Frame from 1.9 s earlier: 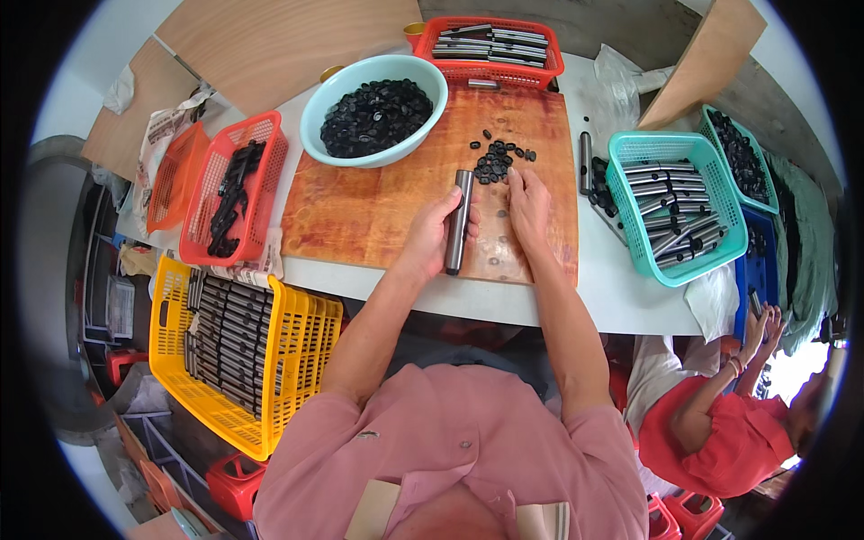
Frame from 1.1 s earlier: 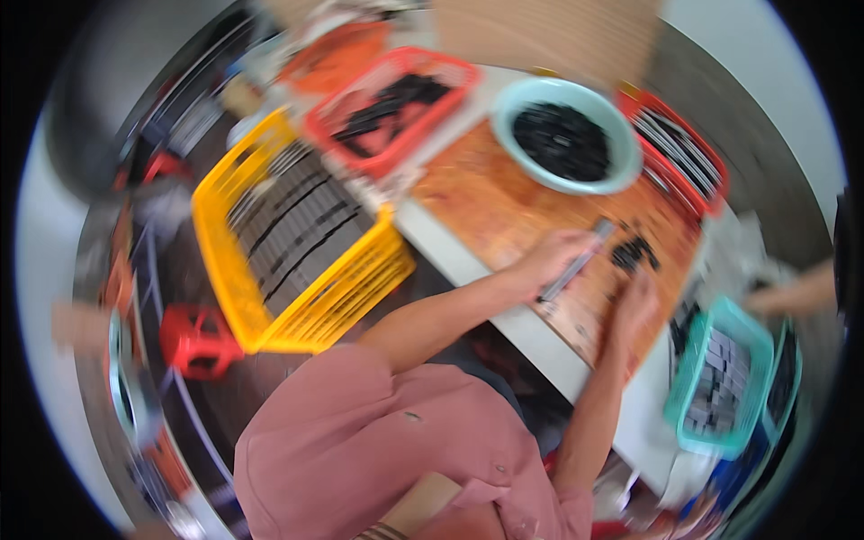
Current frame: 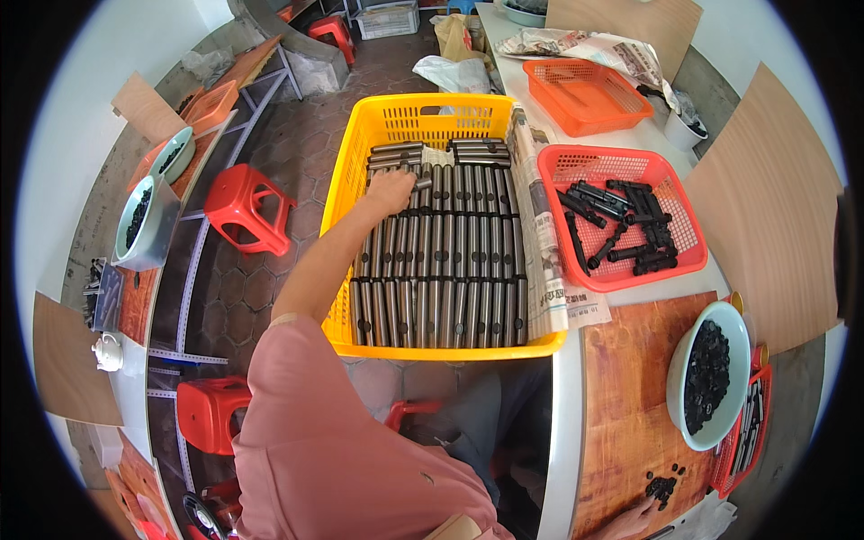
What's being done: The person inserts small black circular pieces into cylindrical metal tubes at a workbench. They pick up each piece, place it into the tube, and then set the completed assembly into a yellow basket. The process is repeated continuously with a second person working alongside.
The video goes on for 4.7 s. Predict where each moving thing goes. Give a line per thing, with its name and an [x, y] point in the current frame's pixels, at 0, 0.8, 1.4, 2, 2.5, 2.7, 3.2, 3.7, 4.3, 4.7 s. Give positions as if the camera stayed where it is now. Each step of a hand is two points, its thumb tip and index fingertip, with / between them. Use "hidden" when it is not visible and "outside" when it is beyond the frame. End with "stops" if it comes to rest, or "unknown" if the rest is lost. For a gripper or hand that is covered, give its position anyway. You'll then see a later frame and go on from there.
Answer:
metal tube with black end: [409, 185] [393, 138] hidden hidden hidden hidden hidden hidden hidden hidden
red basket of long black plastic parts: [621, 216] [621, 216] [621, 216] [621, 216] [621, 216] [621, 216] [621, 216] [643, 202] [650, 212] [645, 212]
folded newspaper sheet: [544, 236] [544, 236] [544, 236] [544, 236] [544, 236] [544, 236] [542, 222] [552, 227] [543, 214] [541, 210]
left hand: [402, 192]/[408, 183] [394, 142]/[393, 137] [430, 156]/[422, 138] [437, 153]/[424, 135] [471, 189]/[461, 167] [489, 231]/[487, 210] [532, 308]/[549, 284] [563, 295]/[570, 287] [577, 258]/[587, 258] [568, 260]/[579, 258]
right hand: [653, 496]/[655, 498] [653, 499]/[656, 503] [653, 498]/[665, 503] [652, 499]/[644, 505] [652, 491]/[645, 498] [651, 486]/[649, 490] [593, 362]/[612, 337] [643, 237]/[655, 242] [643, 262]/[656, 261] [645, 280]/[652, 274]

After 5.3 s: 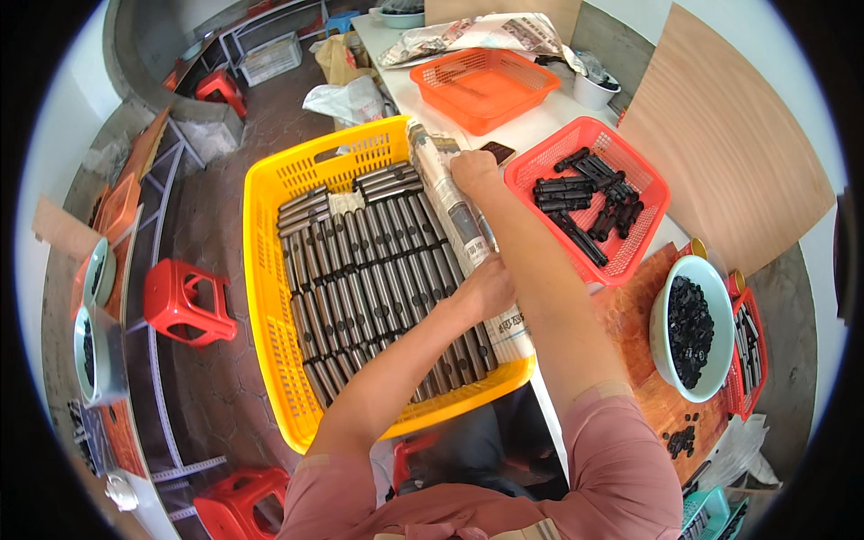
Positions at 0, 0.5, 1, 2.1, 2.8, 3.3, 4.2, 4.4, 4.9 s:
folded newspaper sheet: [466, 229] [465, 232] [471, 245] [398, 305] [382, 300] [372, 297] [399, 302] [394, 303] [403, 308]
left hand: [520, 280]/[528, 268] [518, 282]/[523, 275] [507, 269]/[524, 260] [336, 287]/[337, 270] unknown
right hand: [457, 168]/[457, 169] [468, 167]/[472, 165] [520, 305]/[497, 267] outside [597, 465]/[614, 450] [593, 449]/[601, 435] [583, 433]/[584, 421] [582, 433]/[584, 422] [577, 437]/[577, 426]

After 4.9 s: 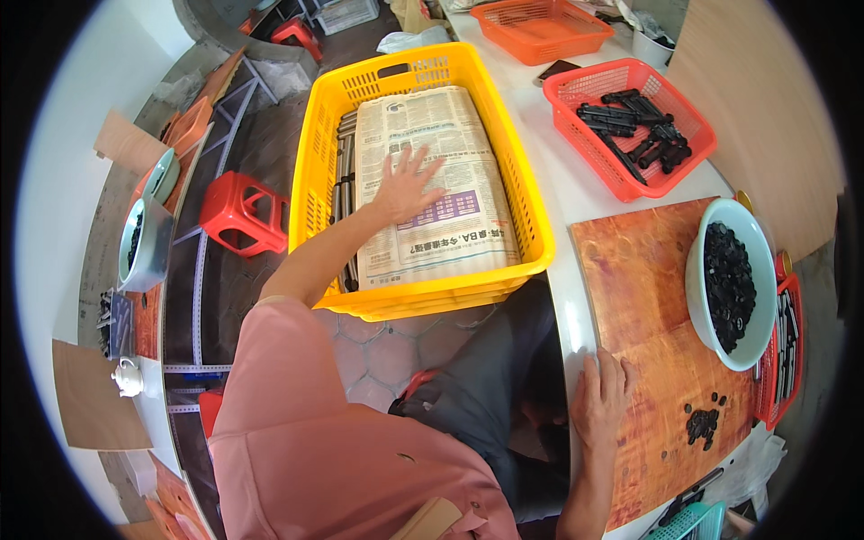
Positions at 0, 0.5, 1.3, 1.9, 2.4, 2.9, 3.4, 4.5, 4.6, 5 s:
folded newspaper sheet: [432, 186] [434, 188] [433, 186] [436, 189] [459, 190] stops
left hand: [444, 194]/[442, 161] [482, 256]/[502, 224] [445, 210]/[438, 178] [426, 186]/[415, 158] [402, 178]/[387, 152] [390, 168]/[377, 144] [377, 172]/[371, 151] unknown
right hand: [591, 372]/[592, 357] [588, 371]/[591, 356] [586, 372]/[588, 355] [585, 373]/[587, 357] [575, 377]/[581, 358] [570, 372]/[576, 359] [646, 394]/[664, 377] [692, 466]/[702, 473] [695, 465]/[706, 471] [704, 483]/[724, 478]

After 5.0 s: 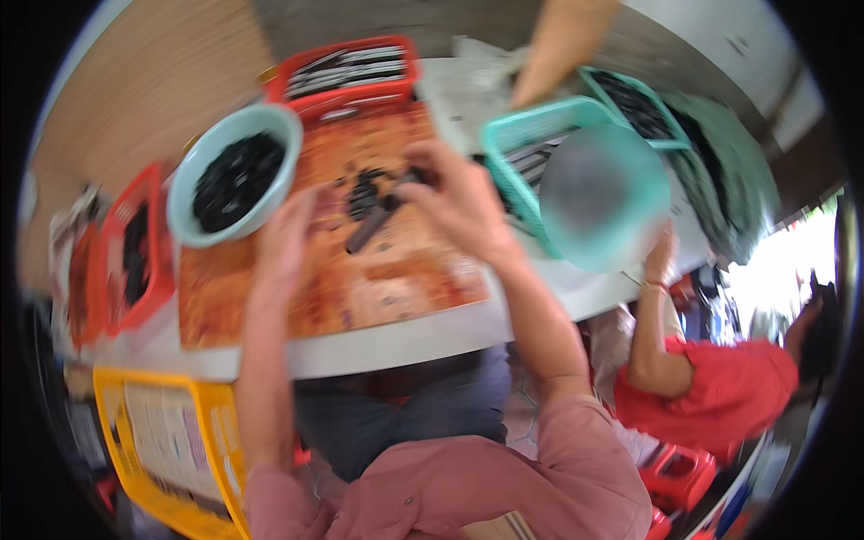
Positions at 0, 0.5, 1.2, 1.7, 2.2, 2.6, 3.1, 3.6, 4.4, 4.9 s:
metal tube with black end: [383, 212] [360, 234] [323, 245] [329, 238] [331, 238] [332, 237] [329, 236] [333, 240] [338, 243] [339, 245]
thin metal pick tool: [503, 219] [503, 219] [503, 219] [503, 219] [503, 219] [503, 219] [499, 215] [485, 226] [366, 221] [362, 227]
left hand: [306, 195]/[326, 190] [351, 230]/[370, 218] [306, 221]/[340, 223] [309, 225]/[333, 211] unknown
right hand: [402, 192]/[407, 156] [370, 184]/[366, 172] [392, 199]/[390, 197] [369, 229]/[367, 220] [376, 225]/[375, 216] [383, 234]/[377, 219] [517, 220]/[514, 219] [491, 220]/[483, 206] [367, 223]/[359, 215] [360, 232]/[350, 224]

